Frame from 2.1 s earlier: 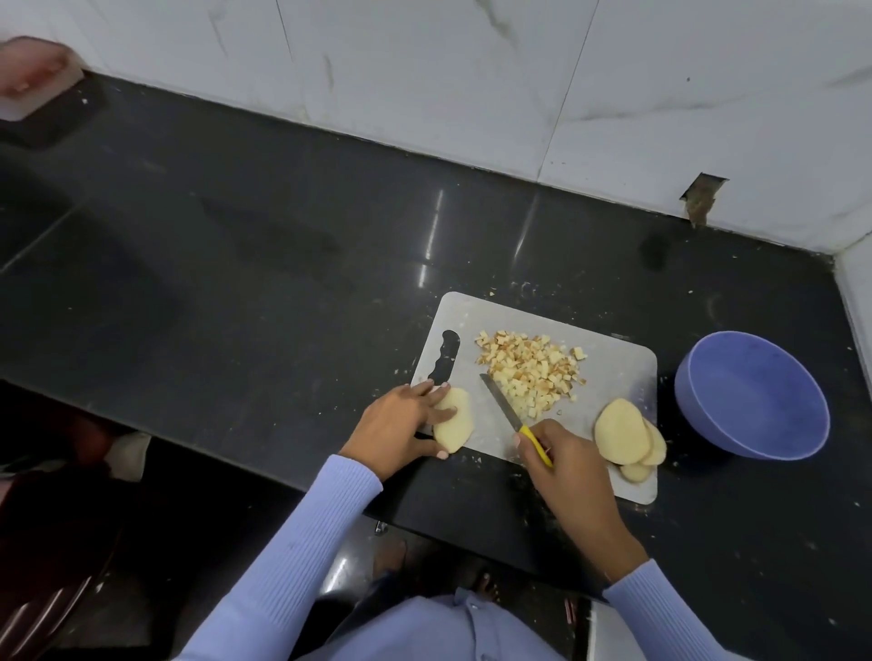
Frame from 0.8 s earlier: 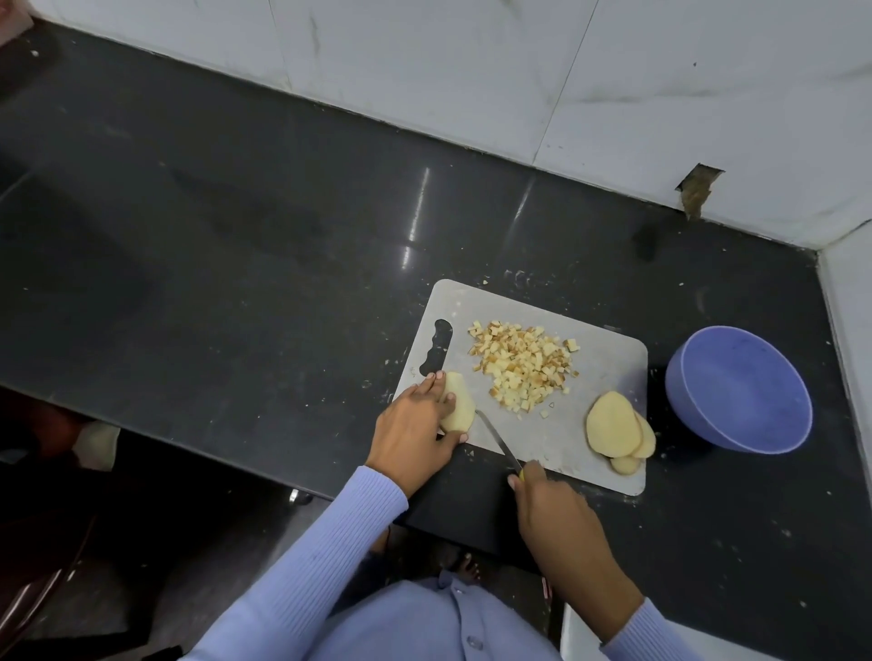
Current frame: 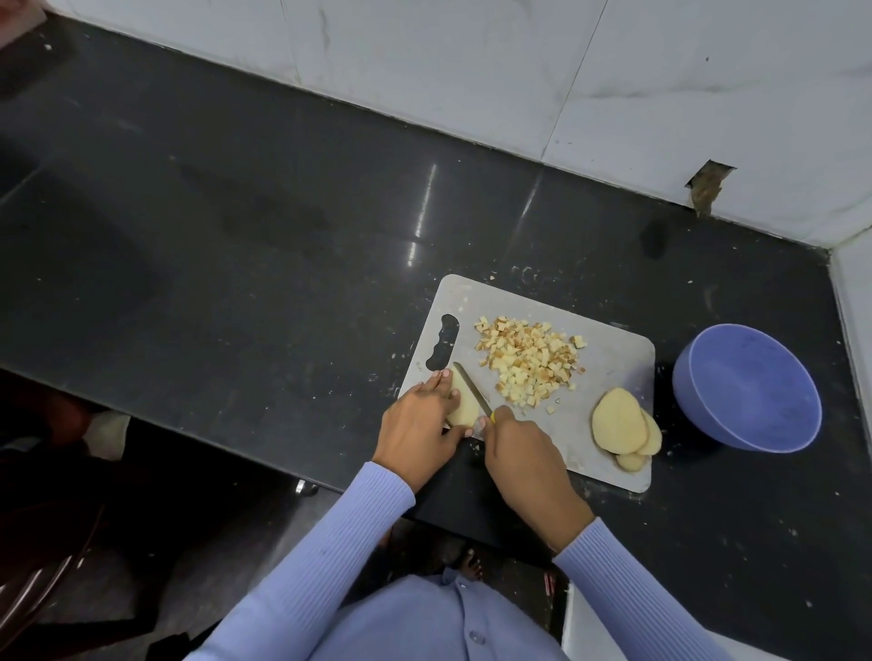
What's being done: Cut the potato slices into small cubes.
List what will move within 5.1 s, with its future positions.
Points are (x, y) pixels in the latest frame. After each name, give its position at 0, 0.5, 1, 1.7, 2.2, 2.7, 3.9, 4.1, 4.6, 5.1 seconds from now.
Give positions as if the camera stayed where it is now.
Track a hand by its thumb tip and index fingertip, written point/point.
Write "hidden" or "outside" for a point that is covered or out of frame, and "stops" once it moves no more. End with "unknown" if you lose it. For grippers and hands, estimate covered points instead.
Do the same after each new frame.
yellow-handled knife: (486, 409) (512, 456) (516, 450) (484, 410) (511, 461) (513, 452) (514, 458) (495, 438) (482, 432) (511, 457)
left hand: (470, 417)/(462, 379) (468, 419)/(464, 382) (468, 420)/(461, 391) (463, 418)/(457, 387) (464, 417)/(461, 389) (465, 423)/(456, 402) (462, 434)/(455, 425) stops
right hand: (483, 413)/(493, 425) (512, 467)/(523, 477) (515, 456)/(524, 472) (481, 415)/(492, 431) (509, 470)/(523, 486) (512, 458)/(521, 473) (513, 465)/(525, 482) (493, 441)/(503, 460) (480, 438)/(492, 448) (513, 466)/(525, 485)

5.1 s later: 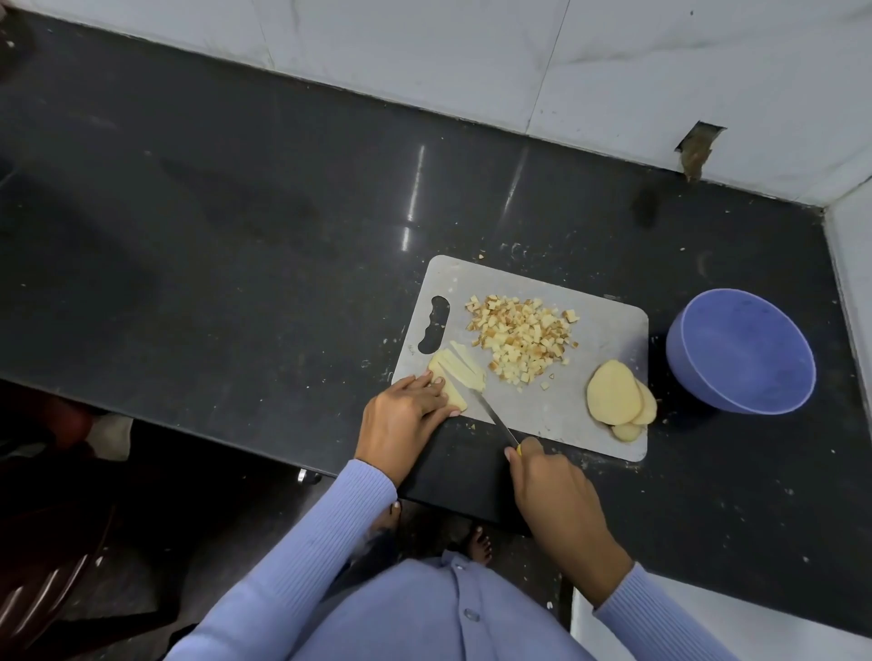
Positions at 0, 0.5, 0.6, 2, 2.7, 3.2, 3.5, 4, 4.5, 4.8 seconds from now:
yellow-handled knife: (507, 435) (468, 403) (465, 401) (463, 404) (504, 448) (516, 441) (490, 431) (517, 417) (537, 420) (515, 416)
left hand: (454, 414)/(449, 408) (452, 412)/(445, 411) (454, 415)/(446, 412) (446, 413)/(439, 404) (447, 410)/(438, 407) (438, 404)/(435, 404) (440, 400)/(437, 403) (441, 400)/(443, 389) (452, 391)/(474, 360) (459, 415)/(452, 389)
right hand: (508, 443)/(522, 461) (465, 406)/(479, 419) (463, 402)/(476, 414) (460, 406)/(473, 418) (503, 454)/(520, 469) (514, 450)/(531, 474) (489, 435)/(505, 455) (513, 425)/(526, 455) (530, 427)/(537, 459) (509, 421)/(515, 452)

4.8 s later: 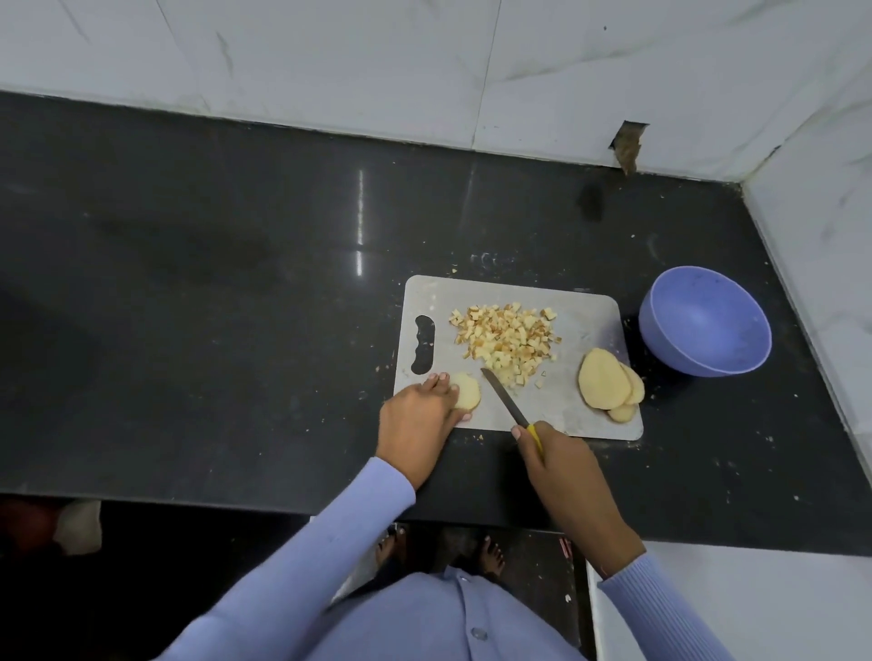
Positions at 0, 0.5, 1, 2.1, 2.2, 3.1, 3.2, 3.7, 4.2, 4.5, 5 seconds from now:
yellow-handled knife: (520, 418) (493, 415) (501, 445) (491, 432) (500, 451) (475, 413) (477, 413) (496, 451) (478, 420) (471, 423) (494, 436)
pale potato slice: (459, 391) (450, 393) (436, 391) stops
left hand: (463, 428)/(452, 404) (460, 416)/(457, 395) (465, 421)/(461, 399) (463, 410)/(456, 398) (462, 409)/(457, 398) (452, 417)/(447, 403) stops
right hand: (515, 424)/(527, 453) (488, 419)/(496, 442) (499, 452)/(510, 474) (489, 438)/(500, 458) (496, 462)/(510, 482) (473, 416)/(484, 436) (472, 416)/(484, 435) (493, 460)/(506, 483) (473, 425)/(484, 450) (469, 429)/(480, 449) (489, 444)/(502, 466)

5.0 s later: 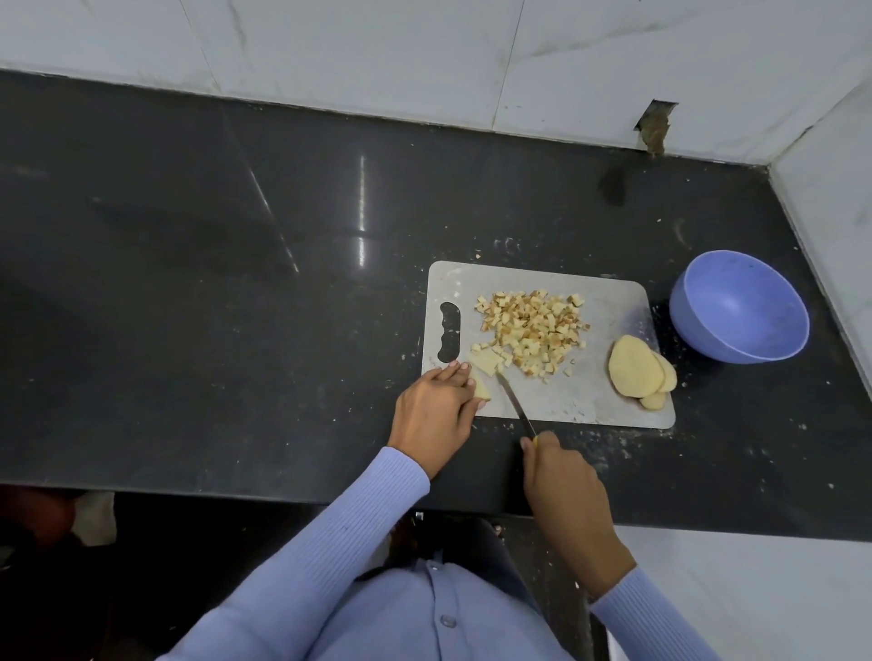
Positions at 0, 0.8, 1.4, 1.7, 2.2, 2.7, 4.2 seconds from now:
yellow-handled knife: (527, 425) (509, 440) (511, 422) (488, 409) (513, 449) (491, 412) (503, 382)
left hand: (476, 409)/(473, 396) (465, 412)/(462, 400) (471, 401)/(466, 399) (461, 406)/(458, 399) (459, 408)/(460, 401) (459, 402)/(454, 397) (458, 412)/(445, 375)
right hand: (523, 433)/(535, 456) (508, 451)/(518, 470) (507, 425)/(518, 453) (484, 410)/(495, 429) (512, 459)/(524, 480) (488, 415)/(499, 439) (479, 421)/(506, 417)

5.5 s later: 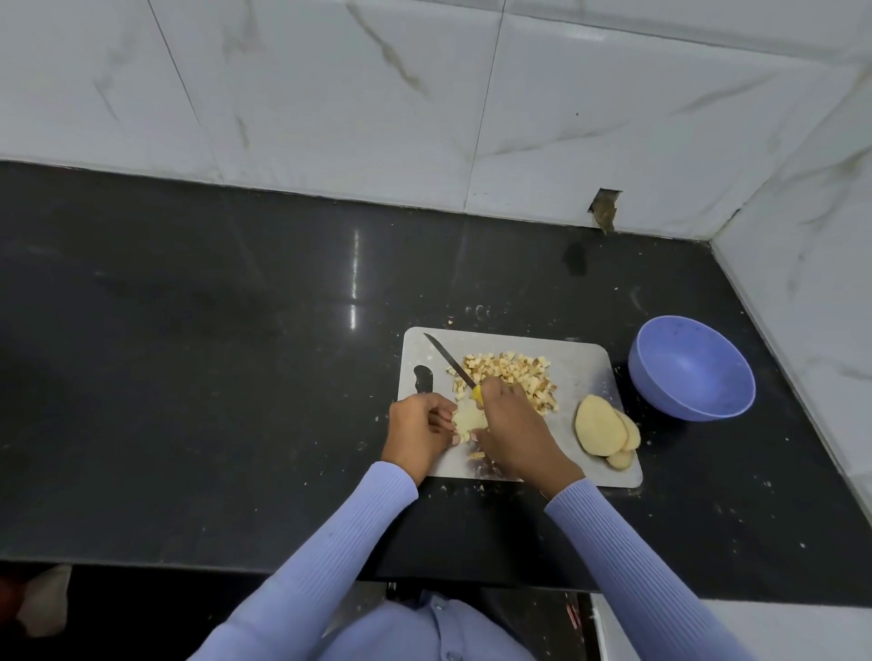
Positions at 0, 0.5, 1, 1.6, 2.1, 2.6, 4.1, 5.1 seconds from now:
yellow-handled knife: (470, 382) (473, 383) (533, 394) (554, 369) (527, 381) (617, 356) (657, 401) (495, 446)
pale potato slice: (469, 420) (471, 425) (497, 409) (501, 409) (494, 399) hidden hidden hidden
oval potato slice: (599, 425) (599, 425) (599, 425) (599, 425) (599, 425) (599, 425) (594, 419) (456, 446)
left hand: (448, 440)/(453, 415) (460, 444)/(459, 401) (467, 405)/(475, 396) (491, 422)/(484, 419) (481, 403)/(481, 399) (533, 401)/(533, 385) (597, 449)/(583, 396) (477, 464)/(454, 428)
right hand: (476, 422)/(482, 402) (489, 412)/(483, 396) (483, 441)/(531, 417) (523, 395)/(538, 392) (508, 414)/(521, 401) (575, 381)/(590, 385) (631, 422)/(646, 426) (497, 450)/(506, 454)

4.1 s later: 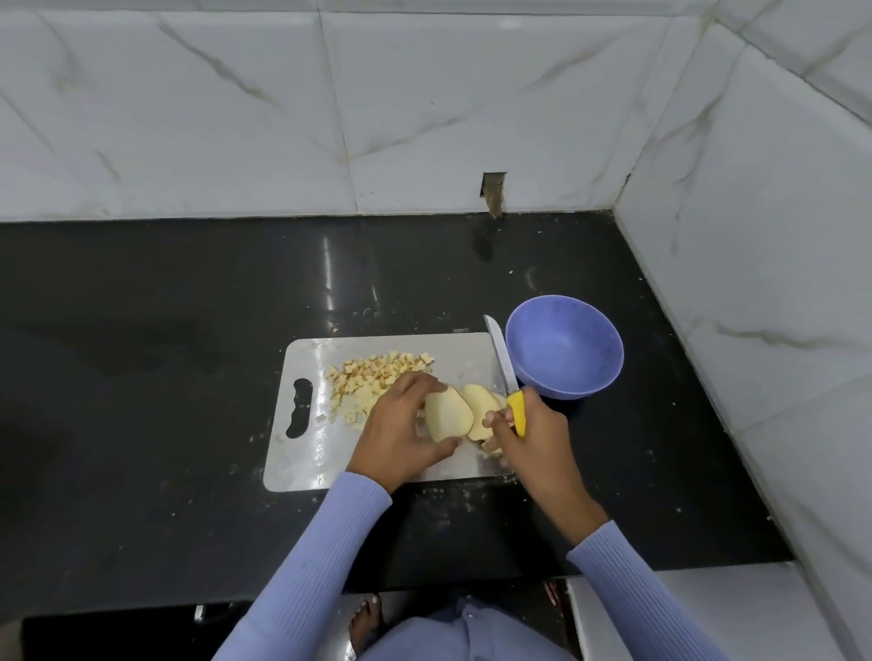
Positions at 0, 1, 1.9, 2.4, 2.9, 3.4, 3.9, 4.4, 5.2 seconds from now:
yellow-handled knife: (512, 387) (358, 454) (397, 489) (352, 459) (375, 481) (392, 488) (346, 467) (341, 458) (364, 475)
oval potato slice: (448, 414) (316, 459) stops
left hand: (457, 443)/(444, 391) (339, 474)/(324, 440) (330, 464)/(319, 431) (327, 462)/(316, 432) (326, 462)/(314, 429) (329, 468)/(319, 443) (328, 471)/(323, 454) stops
right hand: (489, 412)/(503, 414) (354, 458)/(374, 459) (399, 503)/(417, 500) (347, 464)/(369, 468) (374, 494)/(395, 493) (390, 496)/(410, 502) (340, 473)/(362, 474) (337, 460)/(361, 464) (362, 482)/(383, 482)

